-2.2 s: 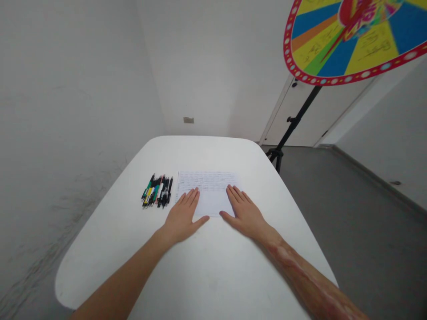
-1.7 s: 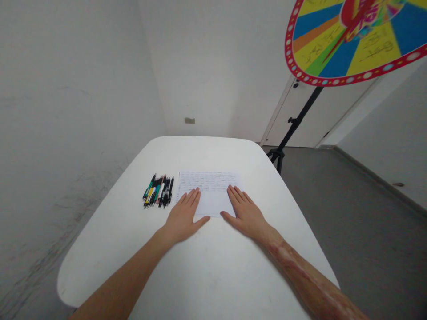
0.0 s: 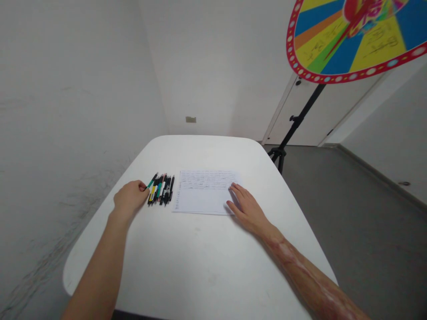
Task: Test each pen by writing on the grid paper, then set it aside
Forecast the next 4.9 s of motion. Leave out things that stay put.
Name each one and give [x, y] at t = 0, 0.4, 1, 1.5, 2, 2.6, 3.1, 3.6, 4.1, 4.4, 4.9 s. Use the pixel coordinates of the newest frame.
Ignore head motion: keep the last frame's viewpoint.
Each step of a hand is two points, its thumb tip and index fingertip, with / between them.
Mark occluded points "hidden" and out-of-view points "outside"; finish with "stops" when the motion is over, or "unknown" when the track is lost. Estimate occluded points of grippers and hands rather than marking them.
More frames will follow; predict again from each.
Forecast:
green and black click pen: [151, 183] [142, 175] [212, 195] [210, 194] [209, 193] stops
left hand: [147, 191]/[146, 191] [138, 180]/[137, 185] [203, 196]/[204, 197] [204, 197]/[203, 198] [201, 194]/[202, 198] stops
right hand: [229, 202]/[228, 187] [229, 202]/[229, 187] [222, 188]/[227, 200] [223, 188]/[227, 198] [224, 190]/[226, 198] [225, 190]/[225, 196] [225, 189]/[226, 199] [224, 191]/[221, 190] stops

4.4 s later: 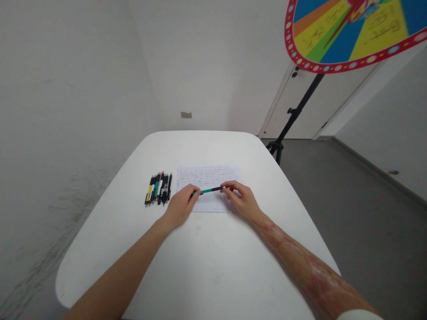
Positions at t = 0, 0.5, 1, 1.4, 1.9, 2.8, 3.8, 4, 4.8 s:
green and black click pen: [207, 191] [207, 191] [206, 190] [206, 190] [204, 189] [202, 185] [207, 196] [200, 193] [185, 195]
small silver pen tip cone: hidden hidden hidden hidden [230, 181] [221, 192] stops
left hand: [199, 192]/[200, 196] [199, 192]/[200, 196] [198, 192]/[199, 196] [198, 192]/[199, 195] [196, 191]/[198, 194] [195, 188]/[196, 191] [203, 199]/[201, 201] [196, 197]/[194, 199] [191, 198]/[183, 201]
right hand: [224, 189]/[220, 187] [223, 189]/[221, 189] [227, 187]/[224, 185] [227, 186]/[225, 185] [231, 183]/[229, 178] [224, 196]/[219, 194] [228, 186]/[227, 189] [232, 182]/[232, 185] [231, 185]/[231, 189]

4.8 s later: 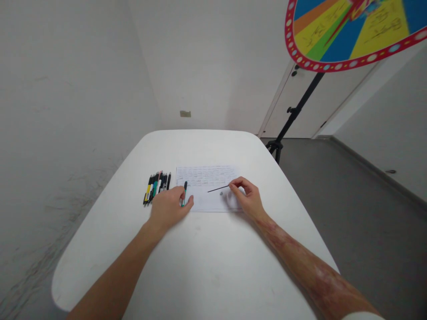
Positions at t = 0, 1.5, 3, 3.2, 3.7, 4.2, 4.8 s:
green and black click pen: [184, 195] [191, 193] [192, 195] [191, 195] [193, 189] stops
thin pen ink refill: [219, 188] [201, 194] [201, 196] [201, 196] [201, 195] [205, 190] [208, 189]
left hand: [191, 197]/[183, 201] [202, 209]/[196, 213] [192, 200]/[187, 205] [191, 201]/[189, 200] [199, 202]/[197, 204] [197, 197]/[197, 199] [197, 194]/[200, 192]
right hand: [231, 185]/[231, 188] [214, 202]/[217, 205] [226, 190]/[226, 192] [219, 199]/[216, 195] [215, 202]/[212, 197] [215, 201]/[216, 200] [226, 190]/[224, 189]

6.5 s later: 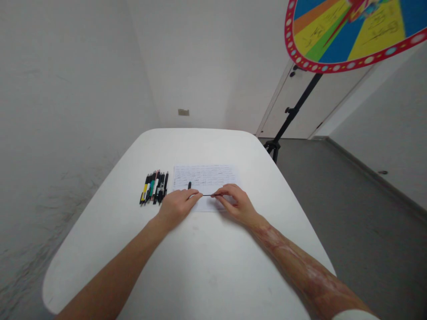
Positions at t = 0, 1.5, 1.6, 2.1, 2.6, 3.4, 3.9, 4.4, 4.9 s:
green and black click pen: [189, 188] [196, 195] [196, 195] [197, 195] [195, 193] [203, 195] stops
thin pen ink refill: [207, 195] [223, 183] [223, 183] [227, 182] [224, 182] hidden hidden hidden hidden
left hand: [194, 199]/[200, 195] [195, 196]/[192, 197] [195, 197]/[192, 197] [195, 197]/[192, 197] [193, 194]/[191, 194] [199, 199]/[197, 197] stops
right hand: [217, 197]/[214, 196] [237, 179]/[236, 182] [238, 179]/[237, 182] [241, 177]/[240, 181] [238, 179]/[237, 182] [221, 191]/[220, 193] stops

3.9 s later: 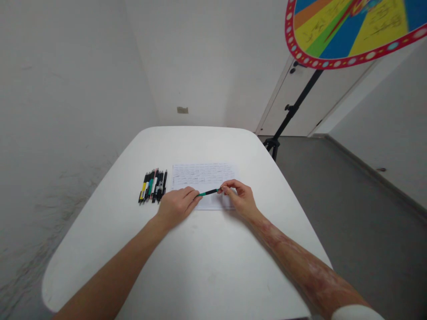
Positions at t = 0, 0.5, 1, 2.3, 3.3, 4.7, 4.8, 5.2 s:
right hand: [222, 187]/[220, 190] [219, 188]/[218, 191] [220, 188]/[219, 190] [221, 189]/[220, 187] [219, 191]/[219, 192] [220, 190]/[226, 203] [220, 191]/[225, 201] [219, 192]/[228, 202]

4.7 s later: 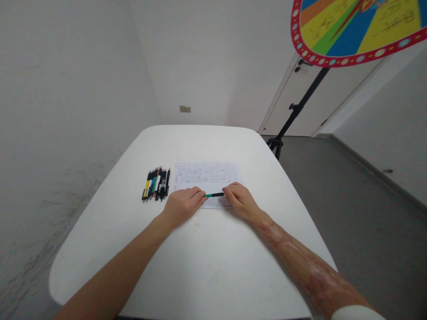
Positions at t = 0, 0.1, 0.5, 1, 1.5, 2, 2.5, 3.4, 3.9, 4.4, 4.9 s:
green and black click pen: [209, 196] [209, 195] [209, 195] [210, 190] [218, 183] [250, 173] [241, 162] [240, 165] [240, 164] [236, 167] [211, 173]
left hand: [205, 198]/[203, 195] [205, 197]/[203, 195] [204, 197]/[202, 195] [201, 195]/[200, 190] [203, 205]/[200, 195] [206, 212]/[208, 201] [201, 220]/[204, 212] [197, 216]/[198, 213] stops
right hand: [222, 189]/[229, 202] [222, 190]/[227, 200] [221, 191]/[230, 201] [225, 186]/[221, 188] [225, 189]/[217, 183] [254, 162]/[248, 183] [246, 155]/[240, 169] [247, 157]/[240, 172] [249, 154]/[240, 172] [236, 151]/[236, 169] [205, 164]/[200, 173]

